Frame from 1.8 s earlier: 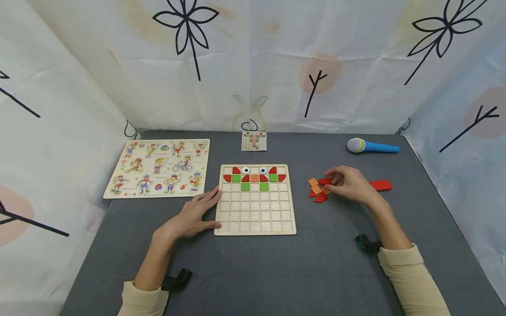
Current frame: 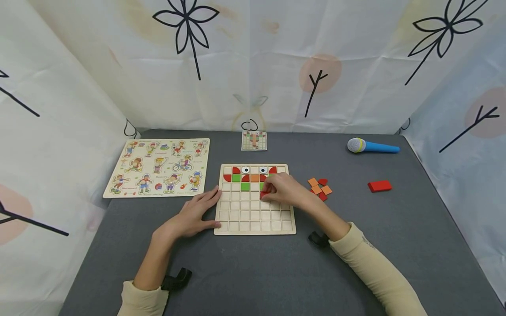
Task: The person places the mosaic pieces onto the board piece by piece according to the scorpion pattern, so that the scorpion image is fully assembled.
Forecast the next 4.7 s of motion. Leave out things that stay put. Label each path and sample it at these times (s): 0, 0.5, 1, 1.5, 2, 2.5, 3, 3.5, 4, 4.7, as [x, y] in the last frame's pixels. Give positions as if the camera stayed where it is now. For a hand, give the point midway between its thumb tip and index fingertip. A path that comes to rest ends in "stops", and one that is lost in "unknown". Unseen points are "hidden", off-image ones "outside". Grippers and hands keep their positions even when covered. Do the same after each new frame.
red quarter-circle mosaic piece: [323, 182] [323, 182] [323, 182] [323, 182] [323, 181] [323, 181] [325, 178] [320, 176] [292, 184] [253, 193]
right hand: [262, 197] [259, 197] [261, 197] [269, 193] [304, 183] [322, 182] [323, 180] [320, 177] [292, 183] [253, 192]

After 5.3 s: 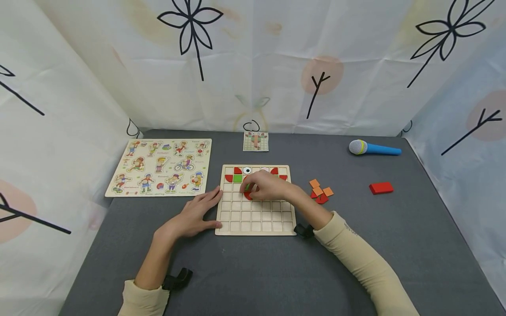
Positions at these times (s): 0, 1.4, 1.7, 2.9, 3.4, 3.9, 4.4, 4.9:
orange square mosaic piece: [328, 191] [328, 191] [328, 191] [328, 192] [330, 189] [312, 188] [280, 187] [259, 187]
right hand: [244, 195] [245, 198] [254, 197] [326, 192] [329, 192] [312, 190] [278, 189] [256, 189]

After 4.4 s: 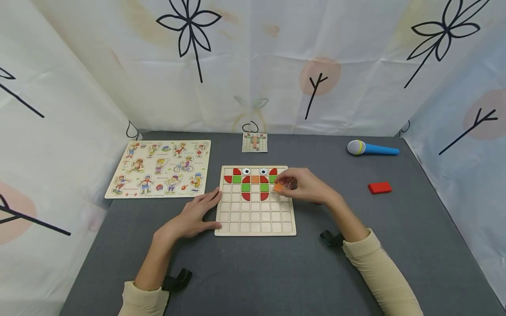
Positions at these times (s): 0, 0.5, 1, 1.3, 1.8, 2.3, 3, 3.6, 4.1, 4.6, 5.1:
orange square mosaic piece: [278, 188] [258, 187] stops
orange square mosaic piece: [313, 183] [313, 183] [313, 183] [313, 183] [313, 183] [313, 183] [311, 180] [284, 188] [260, 193] [255, 197] [255, 196]
right hand: [277, 189] [255, 190] [252, 189] [260, 187] [288, 186] [310, 184] [309, 181] [282, 190] [258, 196] [254, 198] [258, 198]

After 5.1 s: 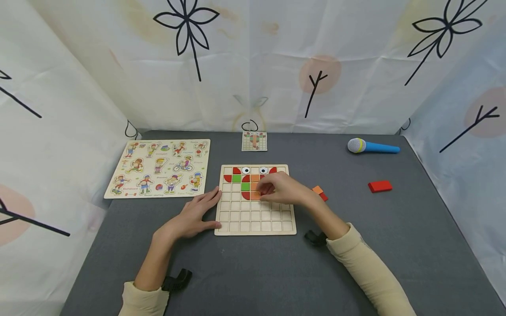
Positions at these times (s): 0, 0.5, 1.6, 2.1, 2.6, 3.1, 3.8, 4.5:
orange square mosaic piece: [317, 190] hidden [318, 187] [309, 188] [278, 198] [258, 205] stops
right hand: [258, 198] [282, 194] [316, 189] [308, 190] [276, 200] [257, 207] [256, 207] [289, 207]

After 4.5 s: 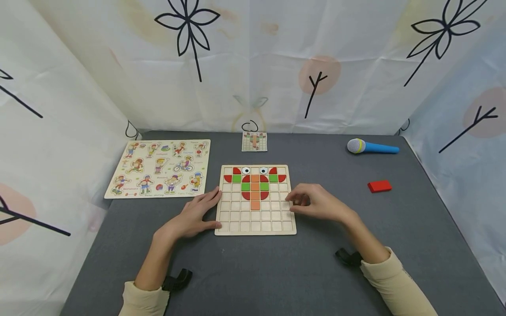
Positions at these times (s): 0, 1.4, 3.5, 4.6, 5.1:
red quarter-circle mosaic piece: hidden [326, 198] [257, 214] stops
right hand: [289, 207] [322, 202] [252, 216] [265, 215] [292, 203]

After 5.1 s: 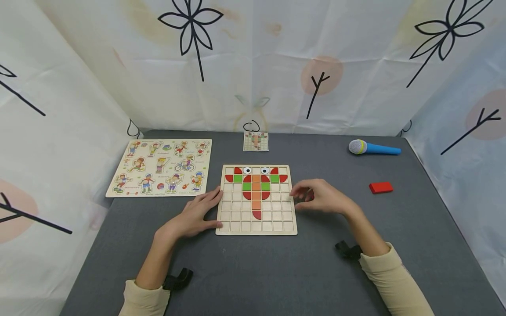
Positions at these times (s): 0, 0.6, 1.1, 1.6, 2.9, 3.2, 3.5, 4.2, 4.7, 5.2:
red triangle mosaic piece: [313, 194] [313, 194] [304, 195] [279, 211] [265, 217] stops
right hand: [293, 203] [309, 197] [302, 199] [277, 214] [263, 218] [264, 218] [264, 219] [284, 207] [310, 201] [318, 200]

